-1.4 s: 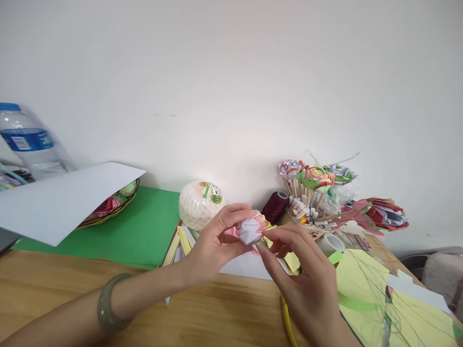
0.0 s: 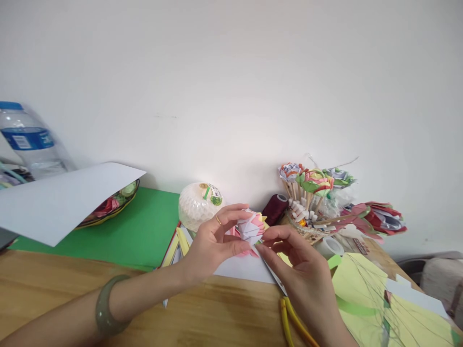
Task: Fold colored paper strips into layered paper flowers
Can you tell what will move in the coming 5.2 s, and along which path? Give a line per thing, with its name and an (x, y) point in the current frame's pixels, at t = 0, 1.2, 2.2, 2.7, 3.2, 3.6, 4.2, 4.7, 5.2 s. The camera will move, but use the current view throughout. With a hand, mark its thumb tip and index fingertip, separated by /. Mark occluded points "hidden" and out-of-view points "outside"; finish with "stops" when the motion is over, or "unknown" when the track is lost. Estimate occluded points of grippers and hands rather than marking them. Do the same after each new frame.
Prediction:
pink, white and yellow paper flower: (251, 227) (250, 229) (247, 230) (251, 232) (250, 231) (249, 232) (249, 230) (264, 224) (261, 230)
left hand: (253, 247)/(253, 217) (252, 247)/(253, 220) (252, 243)/(248, 221) (254, 250)/(255, 225) (253, 249)/(254, 224) (252, 247)/(252, 224) (252, 245)/(253, 224) (268, 241)/(267, 214) (263, 245)/(263, 218)
right hand: (261, 242)/(261, 240) (271, 245)/(262, 244) (267, 242)/(256, 241) (261, 248)/(259, 253) (262, 243)/(256, 249) (264, 241)/(257, 250) (262, 241)/(257, 251) (269, 239)/(261, 240) (269, 243)/(261, 243)

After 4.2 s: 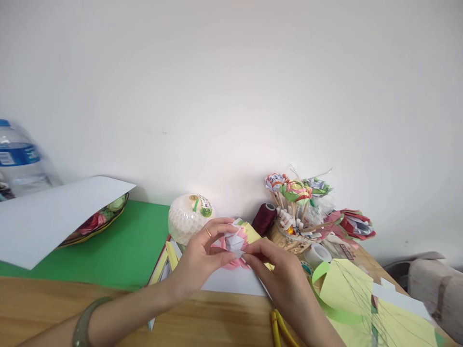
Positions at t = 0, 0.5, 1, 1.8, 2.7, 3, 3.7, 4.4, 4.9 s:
pink, white and yellow paper flower: (235, 241) (251, 234) (250, 240) (252, 245) (251, 244) (253, 249) (253, 249) (252, 246) (250, 240)
left hand: (237, 256)/(239, 234) (254, 251)/(254, 224) (252, 255)/(251, 228) (250, 257)/(254, 234) (252, 258)/(254, 234) (255, 263)/(256, 239) (258, 262)/(254, 239) (258, 258)/(253, 236) (252, 252)/(249, 230)
right hand: (248, 252)/(243, 262) (257, 249)/(249, 250) (257, 253)/(249, 253) (253, 256)/(252, 264) (253, 258)/(252, 263) (248, 262)/(256, 271) (250, 260)/(257, 271) (255, 258)/(257, 264) (266, 249)/(261, 254)

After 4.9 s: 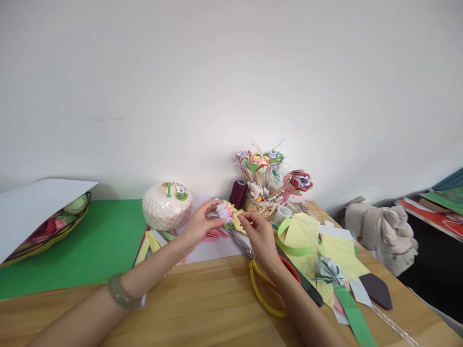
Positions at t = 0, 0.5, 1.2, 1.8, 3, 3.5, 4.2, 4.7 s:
pink, white and yellow paper flower: (226, 211) (228, 215) (231, 218) (209, 238) (199, 238) stops
green, white and yellow paper flower: (329, 271) (329, 271) (397, 279) (245, 274) (210, 267) (208, 269) (206, 290) (206, 294)
left hand: (228, 219)/(225, 203) (230, 222)/(228, 206) (233, 223)/(230, 209) (208, 252)/(213, 231) (213, 264)/(217, 259) (209, 252)/(214, 263) (213, 273)/(206, 273) (213, 274)/(212, 268)
right hand: (240, 215)/(236, 220) (389, 266)/(380, 249) (378, 280)/(395, 261) (259, 263)/(237, 249) (218, 266)/(211, 256) (217, 263)/(212, 258) (213, 274)/(220, 278) (214, 275)/(217, 279)

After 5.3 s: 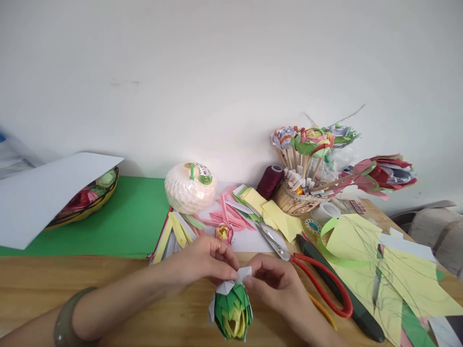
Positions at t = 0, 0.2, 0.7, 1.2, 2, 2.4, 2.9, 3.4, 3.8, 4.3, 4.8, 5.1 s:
green, white and yellow paper flower: (231, 307) (229, 306) (227, 301) (226, 302) (230, 285) (232, 260) (232, 262) (231, 264) (236, 270) (242, 268) stops
left hand: (240, 279)/(238, 274) (239, 279)/(238, 275) (239, 275)/(236, 271) (236, 276)/(233, 273) (242, 263)/(244, 255) (239, 278)/(246, 242) (240, 274)/(241, 252) (249, 284)/(240, 251) (228, 248)/(254, 252) (220, 226)/(253, 250) (239, 260)/(254, 259) (237, 254)/(249, 262)
right hand: (240, 276)/(245, 285) (238, 278)/(244, 287) (238, 274)/(243, 281) (239, 275)/(244, 285) (250, 272)/(244, 275) (263, 274)/(255, 255) (243, 267)/(248, 285) (242, 263)/(248, 284) (256, 274)/(260, 243) (235, 284)/(240, 246) (234, 288)/(242, 248) (237, 287)/(242, 242)

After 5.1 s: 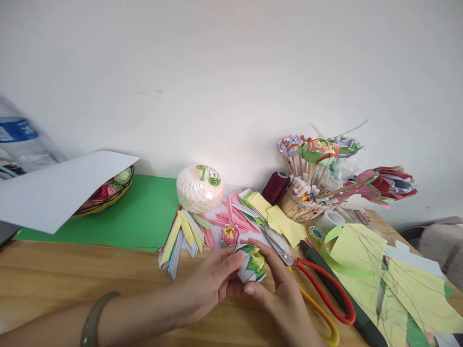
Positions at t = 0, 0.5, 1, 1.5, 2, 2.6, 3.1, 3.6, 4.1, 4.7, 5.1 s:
green, white and yellow paper flower: (250, 264) (247, 262) (246, 262) (249, 263) (249, 269) (246, 280) (279, 296) (291, 265) (269, 241) stops
left hand: (245, 251)/(256, 260) (244, 250)/(250, 254) (247, 252)/(250, 258) (246, 254)/(254, 254) (254, 313)/(260, 245) (263, 319)/(258, 255) outside/(260, 273) (251, 320)/(251, 309) (247, 313)/(250, 311) (245, 305)/(251, 306) (243, 286)/(246, 280)
right hand: (244, 283)/(249, 241) (253, 274)/(250, 261) (252, 274)/(250, 264) (255, 276)/(257, 260) (247, 280)/(253, 253) (242, 297)/(241, 253) (274, 309)/(274, 274) (293, 278)/(289, 250) (295, 265)/(285, 229) (245, 256)/(238, 224) (244, 242)/(240, 212)

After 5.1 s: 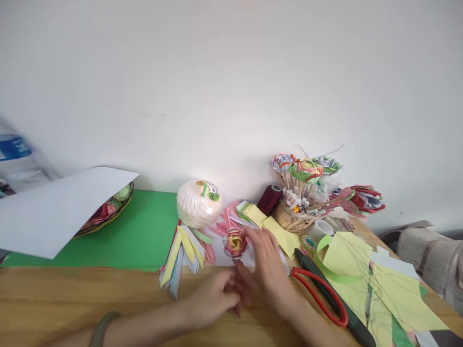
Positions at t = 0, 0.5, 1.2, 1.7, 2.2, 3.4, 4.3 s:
pink, white and yellow paper flower: (235, 244) (237, 248) (233, 257) (234, 257) stops
left hand: (245, 300)/(247, 293) (238, 259)/(235, 235) (243, 272)/(239, 234) (240, 255)/(240, 240) (242, 265)/(238, 244) (239, 266)/(239, 242) (237, 269)/(239, 243)
right hand: (243, 256)/(240, 227) (250, 279)/(258, 246) (244, 270)/(244, 272) (247, 265)/(244, 271) (253, 260)/(253, 266) (251, 268)/(250, 267) (243, 268)/(246, 269)

